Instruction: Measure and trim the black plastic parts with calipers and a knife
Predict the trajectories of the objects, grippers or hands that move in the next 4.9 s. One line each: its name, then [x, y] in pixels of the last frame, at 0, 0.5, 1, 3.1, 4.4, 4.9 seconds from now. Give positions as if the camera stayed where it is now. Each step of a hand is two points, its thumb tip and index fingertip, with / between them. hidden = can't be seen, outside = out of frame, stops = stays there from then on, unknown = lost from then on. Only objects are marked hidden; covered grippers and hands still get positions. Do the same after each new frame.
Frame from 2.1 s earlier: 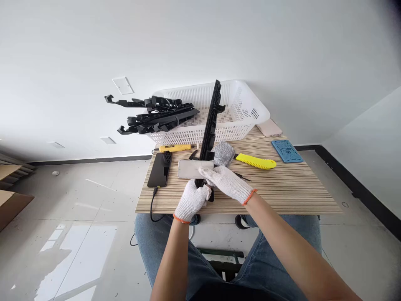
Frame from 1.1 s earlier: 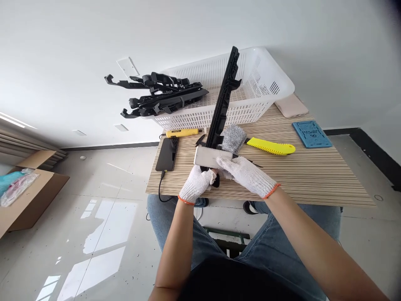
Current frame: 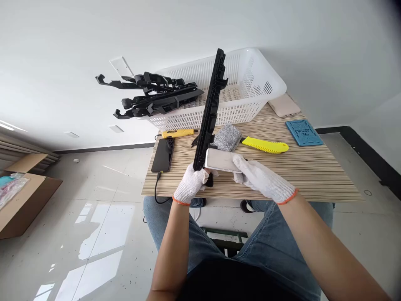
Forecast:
long black plastic part: [211, 113] [212, 113] [212, 114] [210, 114] [203, 117] [201, 117]
white and gray sanding block: [224, 161] [209, 158] hidden [201, 160] [221, 163] [211, 161]
right hand: [228, 155]/[235, 178] [214, 167]/[210, 165] unknown

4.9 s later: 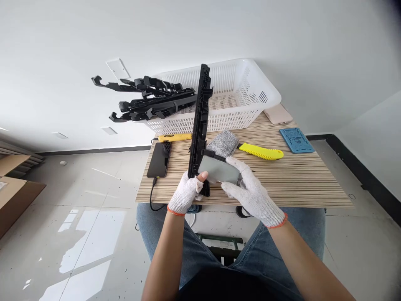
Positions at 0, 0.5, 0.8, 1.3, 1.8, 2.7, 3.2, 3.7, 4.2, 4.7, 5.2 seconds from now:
long black plastic part: [200, 124] [212, 126] [209, 122] [208, 122] [208, 122] [203, 124] [196, 125] [212, 125] [237, 149] [247, 142] [261, 127]
white and gray sanding block: [210, 168] [200, 164] [190, 160] [188, 160] [189, 161] [214, 162] [238, 161] [228, 189] [224, 186] [225, 188] [227, 191]
left hand: [210, 172]/[199, 180] [212, 183]/[205, 177] [209, 174]/[202, 175] unknown

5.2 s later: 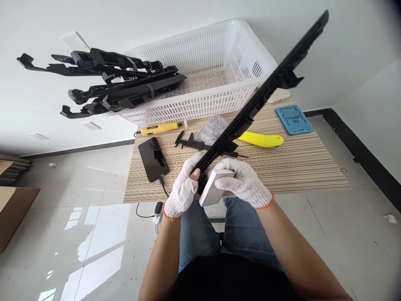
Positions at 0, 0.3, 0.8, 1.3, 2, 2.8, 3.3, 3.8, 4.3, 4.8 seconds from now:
long black plastic part: [252, 109] [194, 104] [186, 98] [186, 97] [188, 100] [192, 105] [193, 107] [191, 110] [191, 108] [194, 105]
white and gray sanding block: [216, 187] [218, 182] [209, 167] [204, 181] [205, 189] [220, 167] [222, 175] [239, 157] [205, 186] [213, 168]
left hand: [199, 167]/[204, 153] [189, 161]/[188, 150] [197, 164]/[192, 149] [194, 161]/[195, 152] unknown
right hand: [209, 182]/[219, 181] [213, 165]/[220, 170] [214, 156]/[210, 146] [209, 168]/[202, 157] [213, 169]/[209, 160] [228, 157]/[227, 150] [232, 165]/[226, 162] [250, 150]/[248, 162] [205, 174]/[205, 159] [215, 159]/[218, 150]

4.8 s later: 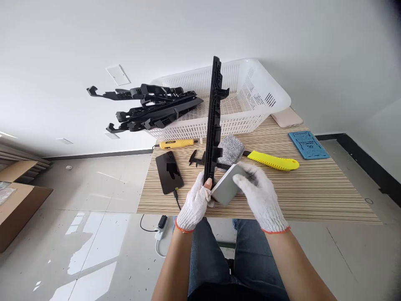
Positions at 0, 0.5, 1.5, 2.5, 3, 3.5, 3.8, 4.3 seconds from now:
long black plastic part: [214, 125] [214, 126] [216, 125] hidden hidden [218, 119] [205, 116] [201, 116]
white and gray sanding block: [228, 185] [243, 191] [226, 175] [216, 180] [225, 175] [220, 173] [236, 165] [218, 189]
right hand: [231, 176]/[233, 168] [247, 172]/[251, 172] [238, 164]/[242, 177] [220, 185]/[223, 183] [231, 175]/[237, 180] [225, 172]/[230, 179] [246, 166]/[254, 181] [224, 173]/[229, 182]

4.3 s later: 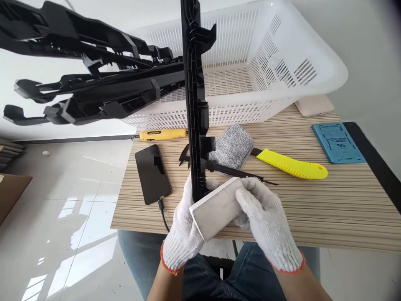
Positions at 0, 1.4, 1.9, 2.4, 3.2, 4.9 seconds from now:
long black plastic part: [196, 96] [204, 106] [220, 113] [237, 120] [228, 118] [241, 138]
white and gray sanding block: [218, 207] [237, 203] [225, 225] [233, 218] [290, 209] [226, 217]
left hand: [203, 202]/[196, 175] [204, 192]/[211, 189] unknown
right hand: [227, 187]/[232, 194] [240, 190]/[235, 182] [231, 205]/[227, 198] [239, 204]/[236, 206] [319, 200]/[286, 216] [231, 227]/[231, 183]

